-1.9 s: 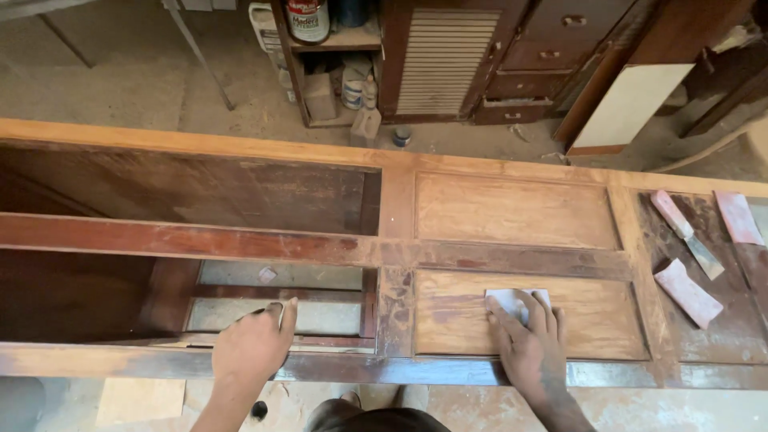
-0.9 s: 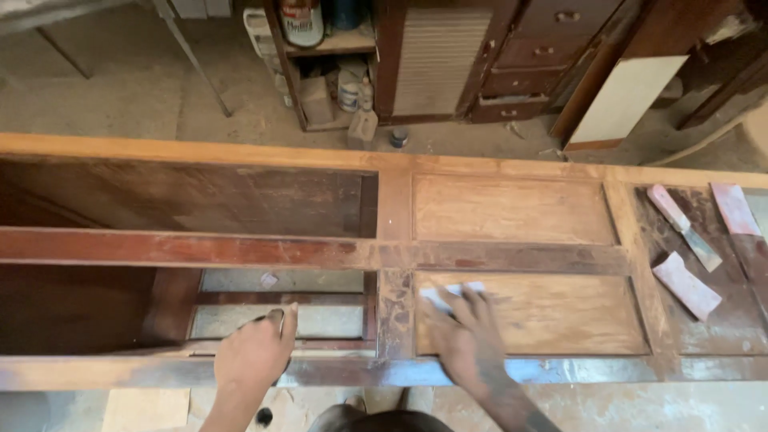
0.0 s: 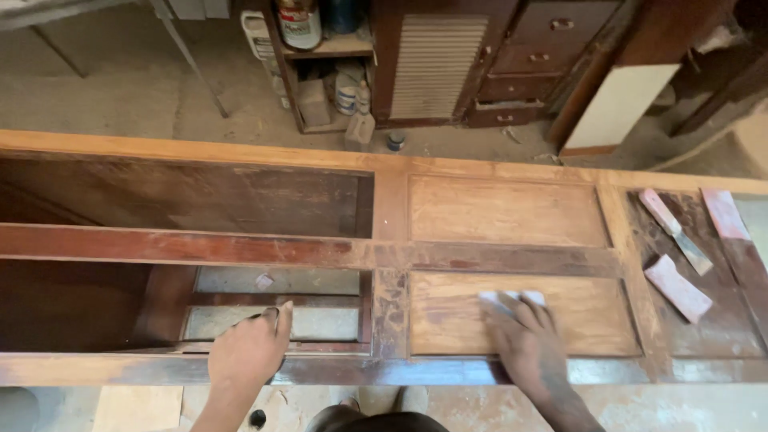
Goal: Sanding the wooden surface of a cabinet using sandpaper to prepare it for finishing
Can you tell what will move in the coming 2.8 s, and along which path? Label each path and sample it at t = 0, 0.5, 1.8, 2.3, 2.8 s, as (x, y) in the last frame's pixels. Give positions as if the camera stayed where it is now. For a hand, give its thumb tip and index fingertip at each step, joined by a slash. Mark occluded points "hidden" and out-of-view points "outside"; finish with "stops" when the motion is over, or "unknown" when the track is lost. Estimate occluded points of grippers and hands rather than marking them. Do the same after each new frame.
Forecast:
folded pale sandpaper piece: (511, 301) (496, 302) (442, 302) (489, 299) (534, 305)
right hand: (478, 324)/(474, 302) (464, 324)/(462, 307) (424, 322)/(421, 305) (466, 322)/(457, 312) (504, 326)/(499, 313)

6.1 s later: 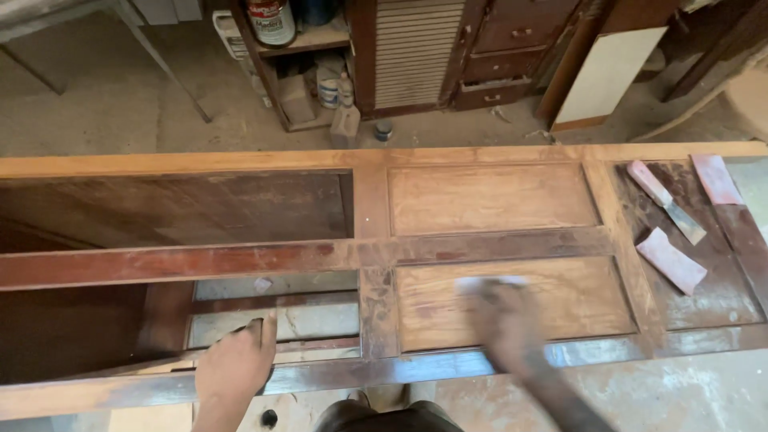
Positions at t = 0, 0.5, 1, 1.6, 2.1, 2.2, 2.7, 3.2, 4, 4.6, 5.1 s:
folded pale sandpaper piece: (492, 284) (559, 277) (714, 377) (535, 329) (440, 309) (432, 296) (453, 328) (426, 285) (438, 331) (432, 316) (420, 287)
left hand: (273, 319)/(259, 351) (274, 319)/(262, 340) (419, 338)/(419, 319) (421, 339)/(414, 315) (368, 314)/(356, 345) (368, 314)/(357, 346) (369, 311)/(356, 342) (368, 312)/(357, 343) stops
right hand: (477, 297)/(473, 293) (536, 291)/(528, 293) outside/(743, 346) (525, 341)/(521, 319) (435, 331)/(421, 312) (428, 319)/(420, 302) (441, 341)/(433, 325) (425, 305)/(418, 293) (421, 334)/(428, 324) (429, 337)/(416, 322) (416, 315)/(415, 308)

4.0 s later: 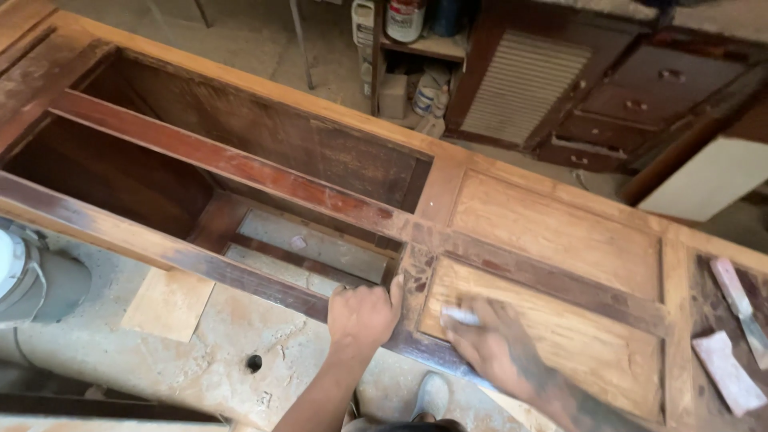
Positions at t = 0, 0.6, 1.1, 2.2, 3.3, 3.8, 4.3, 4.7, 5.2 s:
folded pale sandpaper piece: (460, 316) (458, 303) (458, 273) (455, 264) (454, 288) (456, 270) (456, 301) (461, 292) (492, 312)
right hand: (444, 311)/(452, 307) (447, 320)/(440, 304) (444, 294)/(444, 290) (444, 281)/(444, 263) (444, 299)/(443, 272) (450, 275)/(458, 271) (446, 321)/(441, 300) (452, 315)/(450, 292) (472, 330)/(466, 301)

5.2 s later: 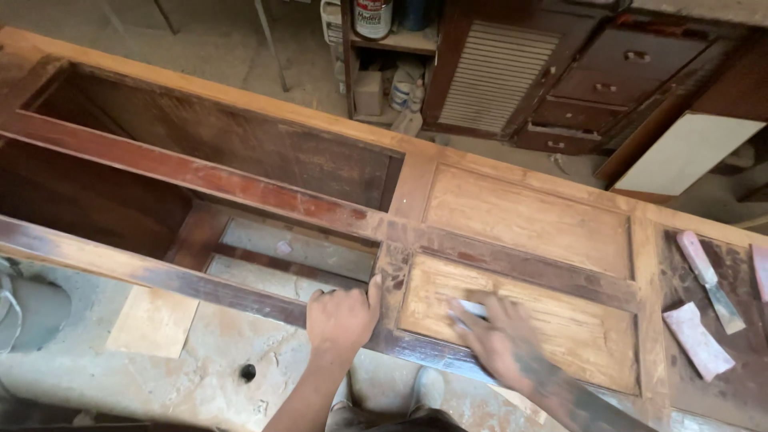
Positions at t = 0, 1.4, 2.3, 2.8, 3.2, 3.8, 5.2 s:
folded pale sandpaper piece: (469, 308) hidden hidden hidden hidden (573, 406) (585, 392)
left hand: (378, 279)/(356, 310) outside/(520, 402) outside (376, 358)/(354, 330) (414, 381)/(423, 342) (315, 269)/(302, 290) (314, 272)/(294, 298)

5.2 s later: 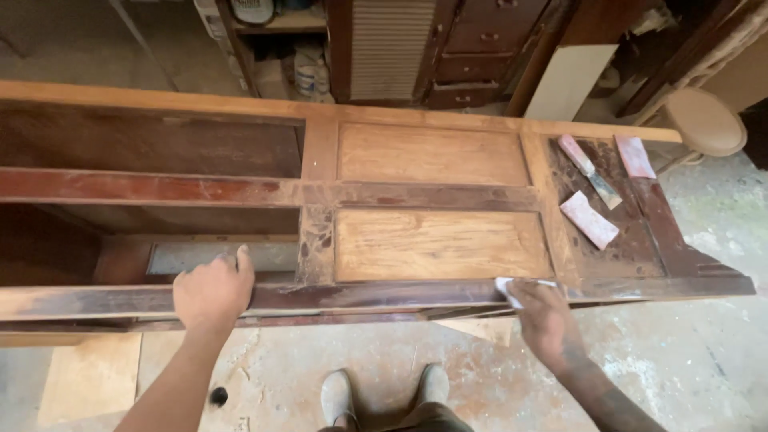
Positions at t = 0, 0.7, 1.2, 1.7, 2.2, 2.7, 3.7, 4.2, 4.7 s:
folded pale sandpaper piece: (521, 290) (464, 296) (544, 291) (559, 287) (553, 292) (470, 303) (540, 300) (532, 294) (436, 304)
right hand: (528, 311)/(508, 285) (460, 299)/(455, 291) (544, 308)/(542, 290) (563, 305)/(549, 286) (548, 297)/(532, 288) (465, 306)/(458, 295) (542, 322)/(537, 301) (515, 310)/(515, 291) (434, 311)/(437, 309)

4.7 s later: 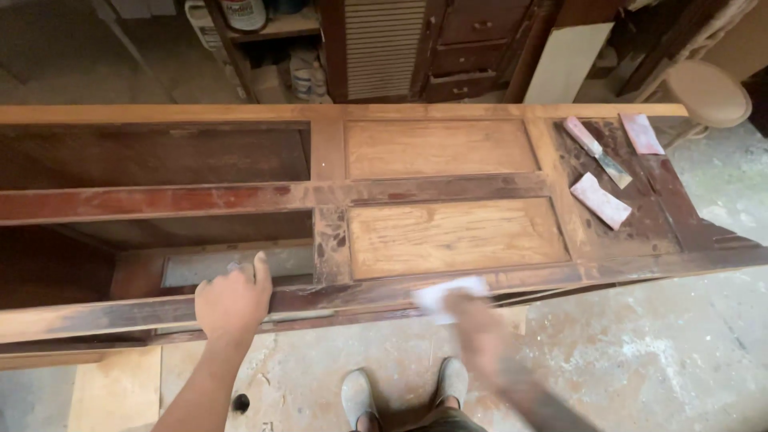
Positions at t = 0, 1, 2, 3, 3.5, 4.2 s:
folded pale sandpaper piece: (450, 296) (367, 302) (752, 317) (598, 340) (575, 330) (590, 275)
left hand: (260, 258)/(250, 300) (256, 262)/(248, 293) (421, 323)/(425, 305) (619, 350)/(606, 322) (562, 338)/(578, 341) (571, 304)/(582, 291)
right hand: (449, 304)/(452, 301) (374, 299)/(368, 295) (745, 319)/(742, 315) (592, 338)/(581, 319) (573, 329)/(572, 324) (662, 218)/(677, 203)

